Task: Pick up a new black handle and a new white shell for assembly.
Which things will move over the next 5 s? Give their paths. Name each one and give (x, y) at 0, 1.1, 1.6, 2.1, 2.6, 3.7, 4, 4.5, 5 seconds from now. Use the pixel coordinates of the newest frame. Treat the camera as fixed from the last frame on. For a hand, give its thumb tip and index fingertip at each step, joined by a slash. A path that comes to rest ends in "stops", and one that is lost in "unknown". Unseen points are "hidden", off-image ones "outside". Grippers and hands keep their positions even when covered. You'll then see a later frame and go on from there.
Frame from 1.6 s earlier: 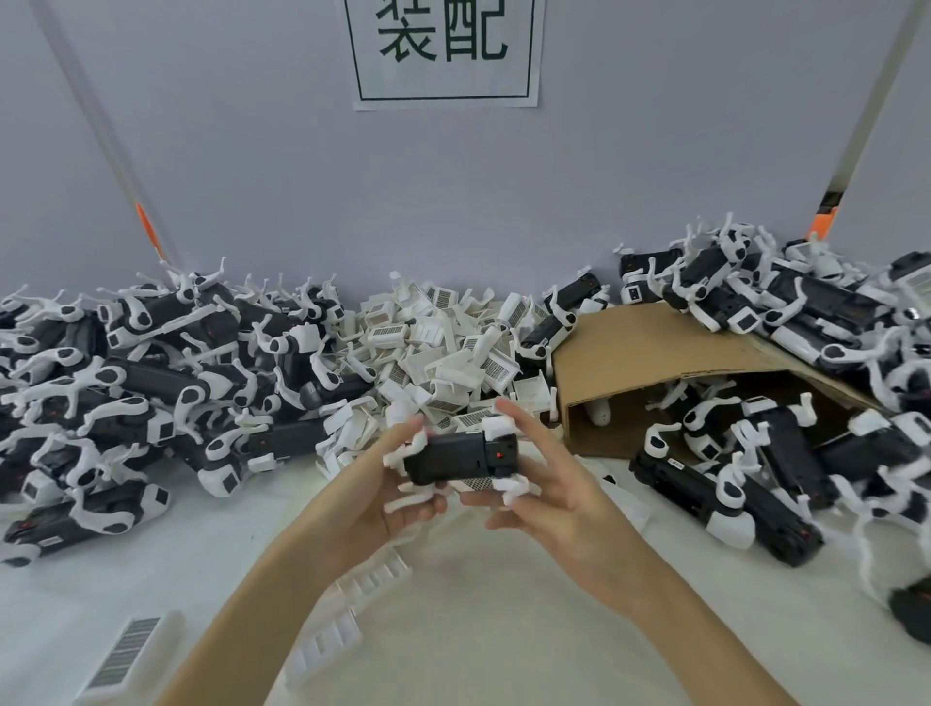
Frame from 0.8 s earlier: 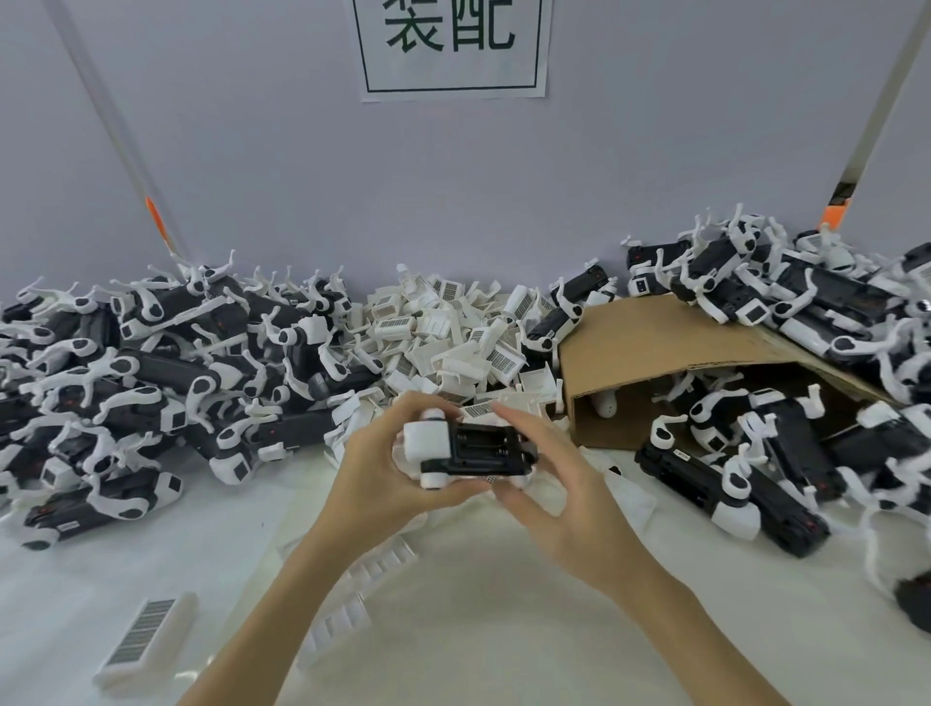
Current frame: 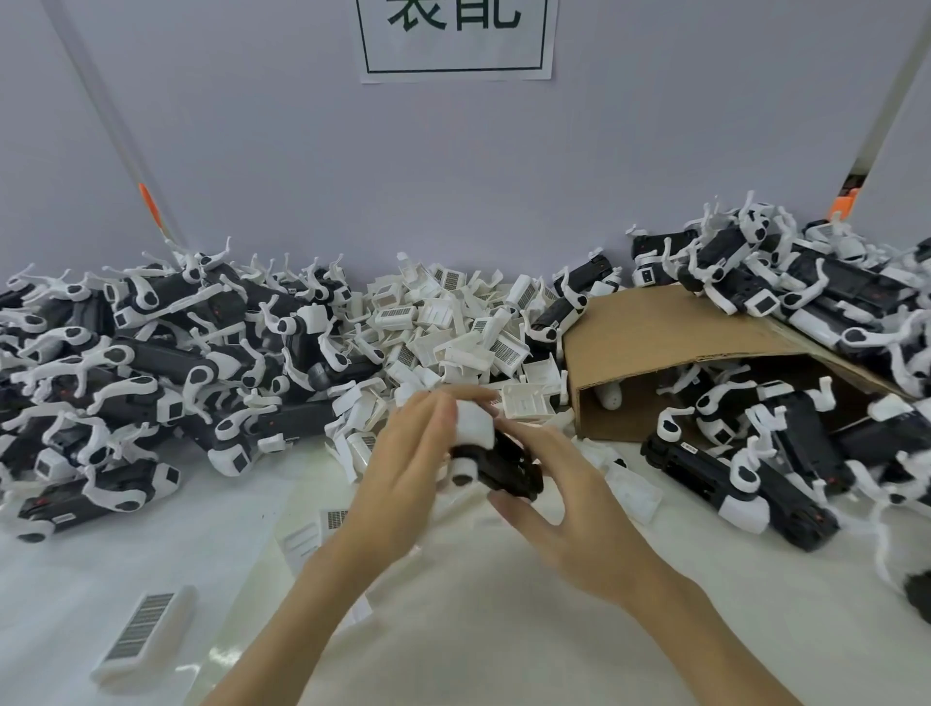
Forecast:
black handle with white legs: (492, 456) (485, 444) (503, 470) (457, 432) (485, 470) (486, 474) (479, 476) (503, 466) (505, 466)
white shell with barcode: hidden hidden (536, 439) (536, 439) (537, 444) (497, 461) (483, 455) (506, 450) (507, 450)
left hand: (448, 398)/(493, 401) (444, 395)/(467, 413) (506, 483)/(492, 410) (430, 387)/(444, 412) (477, 423)/(470, 431) (457, 408)/(470, 431) (441, 401)/(462, 428) (503, 487)/(505, 430) (497, 477)/(496, 433)
right hand: (492, 492)/(494, 423) (487, 492)/(526, 380) (538, 434)/(509, 472) (581, 431)/(575, 433) (576, 441)/(578, 454) (485, 473)/(510, 455) (481, 507)/(486, 455) (500, 481)/(503, 432) (500, 485)/(507, 431)

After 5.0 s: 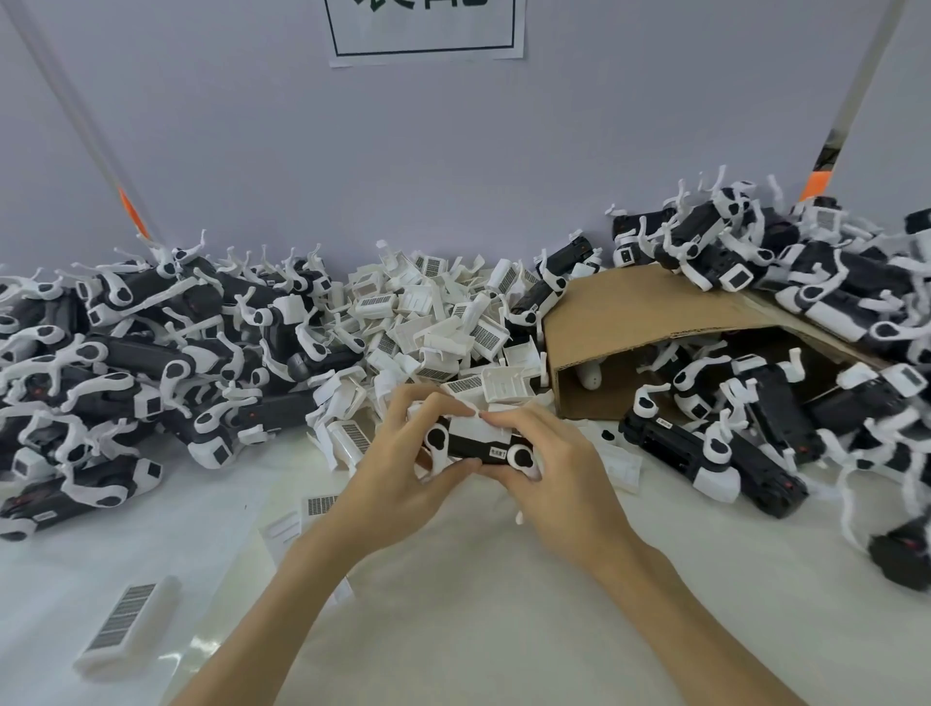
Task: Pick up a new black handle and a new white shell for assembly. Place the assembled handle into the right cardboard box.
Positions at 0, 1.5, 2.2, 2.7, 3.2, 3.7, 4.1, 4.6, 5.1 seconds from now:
black handle with white legs: (482, 447) (478, 435) (456, 437) (472, 443) (475, 440) (650, 234) hidden hidden hidden
black handle with white legs: (268, 415) (268, 415) (268, 415) (268, 415) (268, 415) (268, 415) (268, 415) (271, 412) (323, 385)
left hand: (473, 458)/(471, 415) (479, 456)/(465, 414) (458, 403)/(452, 426) (469, 420)/(460, 418) (475, 411)/(464, 425) (371, 370)/(377, 371) (339, 419)/(347, 392) (261, 445)/(267, 397) (317, 422)/(311, 367)
right hand: (477, 466)/(483, 413) (479, 458)/(486, 412) (479, 464)/(475, 400) (468, 466)/(474, 407) (475, 469)/(472, 407) (662, 252)/(632, 270) (578, 378)/(554, 382) (527, 416)/(501, 432) (524, 419)/(498, 436)

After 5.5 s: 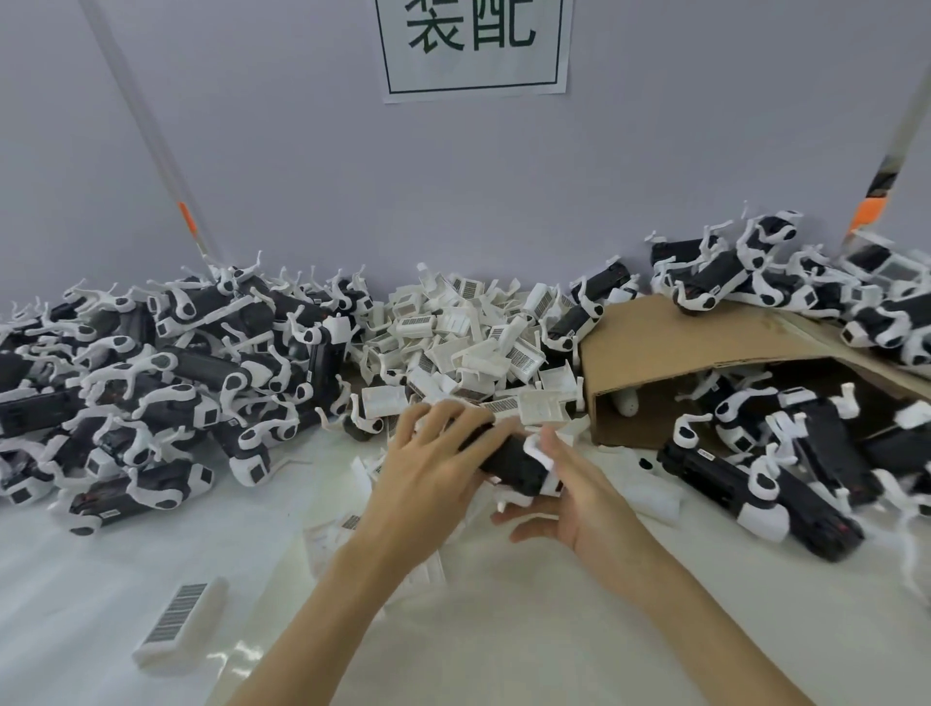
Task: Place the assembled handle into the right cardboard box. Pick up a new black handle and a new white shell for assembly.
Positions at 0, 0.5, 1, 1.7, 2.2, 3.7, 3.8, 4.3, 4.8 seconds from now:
black handle with white legs: (502, 454) (515, 468) (510, 449) (540, 458) (522, 431) (517, 430) (540, 455) (528, 453) (512, 442)
left hand: (485, 459)/(507, 418) (494, 449)/(480, 409) (493, 437)/(473, 402) (493, 433)/(507, 421) (491, 436)/(497, 399) (528, 450)/(491, 387) (560, 490)/(537, 408) (488, 405)/(510, 404) (500, 421)/(486, 423)
right hand: (530, 422)/(500, 436) (563, 424)/(521, 479) (545, 430)/(524, 436) (586, 435)/(566, 407) (565, 423)/(541, 407) (519, 468)/(518, 424) (512, 486)/(510, 444) (514, 485)/(519, 429) (525, 461)/(529, 420)

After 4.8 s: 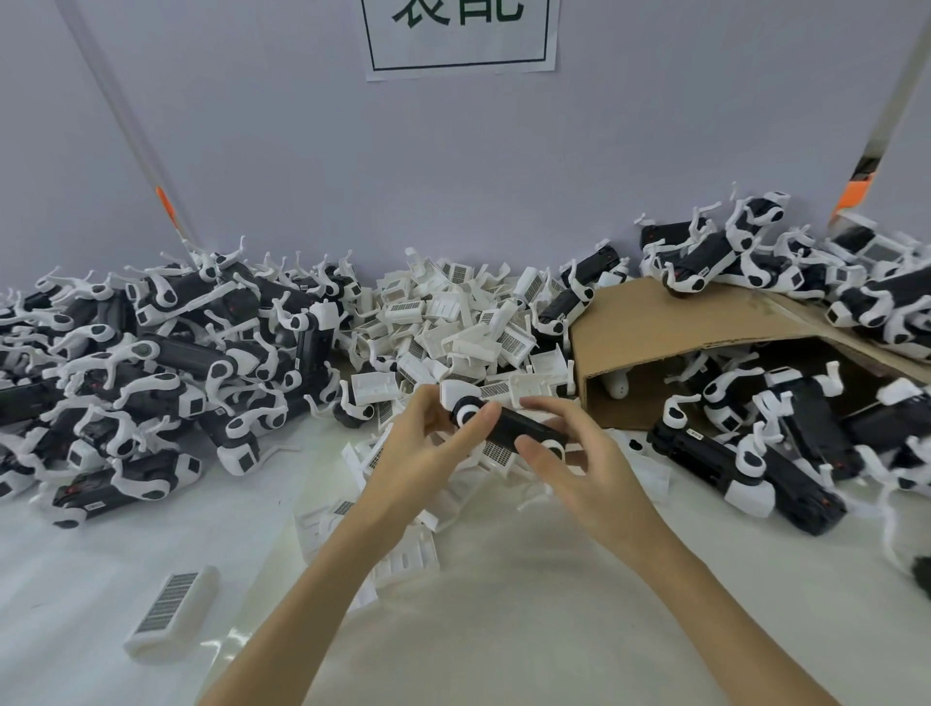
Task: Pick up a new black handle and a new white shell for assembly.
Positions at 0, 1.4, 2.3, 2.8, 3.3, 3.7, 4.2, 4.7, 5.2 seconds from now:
black handle with white legs: (505, 422) (463, 404) (456, 397) (524, 463) (507, 454) (512, 445) (512, 443) (516, 452) (513, 453)
white shell with barcode: hidden (544, 428) (548, 425) (537, 408) (513, 438) (521, 429) (519, 426) (527, 437) (521, 433)
left hand: (492, 404)/(478, 406) (470, 399)/(450, 410) (459, 388)/(433, 392) (527, 436)/(498, 422) (489, 405)/(492, 404) (492, 406)/(503, 407) (509, 443)/(504, 405) (512, 447)/(512, 409) (505, 444)/(512, 408)
right hand: (518, 443)/(521, 403) (527, 478)/(527, 437) (579, 412)/(579, 407) (572, 398)/(546, 396) (532, 437)/(512, 422) (502, 463)/(516, 407) (500, 463)/(524, 422) (505, 460)/(509, 417) (529, 432)/(509, 418)

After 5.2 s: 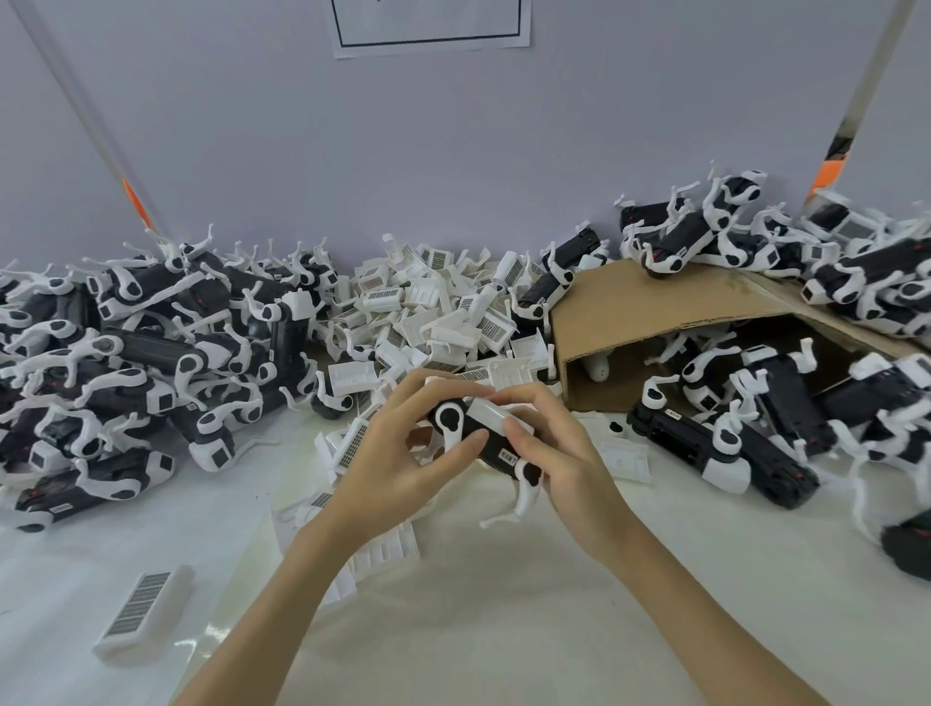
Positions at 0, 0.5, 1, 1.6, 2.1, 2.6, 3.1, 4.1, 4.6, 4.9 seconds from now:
black handle with white legs: (490, 440) (481, 436) (483, 431) (488, 432) (485, 424) (482, 433) (481, 446) (482, 421) (468, 375) (757, 184)
white shell with barcode: (498, 419) (488, 415) (490, 417) (502, 427) (495, 434) (494, 440) (487, 455) (494, 412) (480, 354) hidden
left hand: (482, 431)/(488, 394) (475, 426)/(480, 393) (484, 437)/(479, 396) (454, 434)/(496, 424) (490, 443)/(474, 396) (489, 439)/(471, 416) (486, 431)/(480, 409) (473, 399)/(447, 394) (366, 351)/(394, 361) (383, 362)/(391, 368)
right hand: (506, 417)/(486, 404) (470, 454)/(484, 397) (478, 445)/(490, 401) (511, 436)/(492, 417) (482, 446)/(497, 404) (478, 460)/(487, 415) (492, 447)/(476, 427) (488, 446)/(499, 401) (503, 380)/(491, 398) (660, 252)/(593, 289)

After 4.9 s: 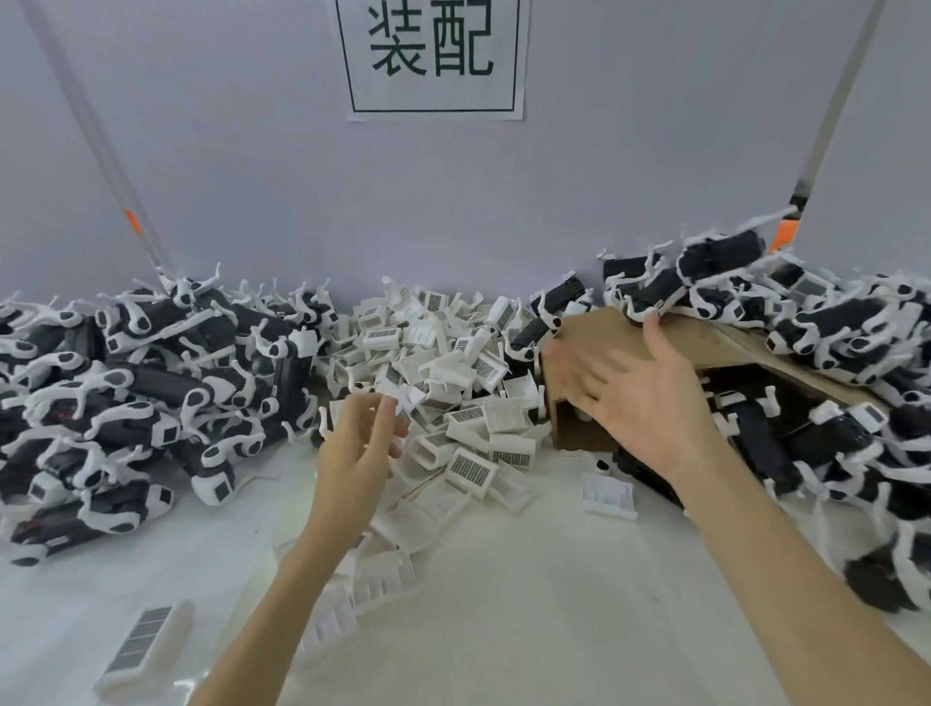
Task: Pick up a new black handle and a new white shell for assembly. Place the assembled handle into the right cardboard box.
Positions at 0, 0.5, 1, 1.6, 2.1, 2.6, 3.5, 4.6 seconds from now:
black handle with white legs: (294, 383) (294, 383) (304, 362) (513, 448) (497, 440) (494, 443) (488, 428) (508, 434)
left hand: (390, 400)/(396, 406) (344, 402)/(347, 397) (332, 356)/(327, 352) (482, 484)/(500, 500) (465, 420)/(459, 424) (457, 475)/(470, 402) (486, 438)/(466, 399) (527, 457)/(492, 400)
right hand: (641, 309)/(582, 337) (552, 417)/(521, 423) (546, 421)/(518, 429) (510, 439)/(519, 422) (536, 417)/(506, 422) (577, 402)/(492, 430) (531, 425)/(556, 406) (500, 471)/(494, 428)

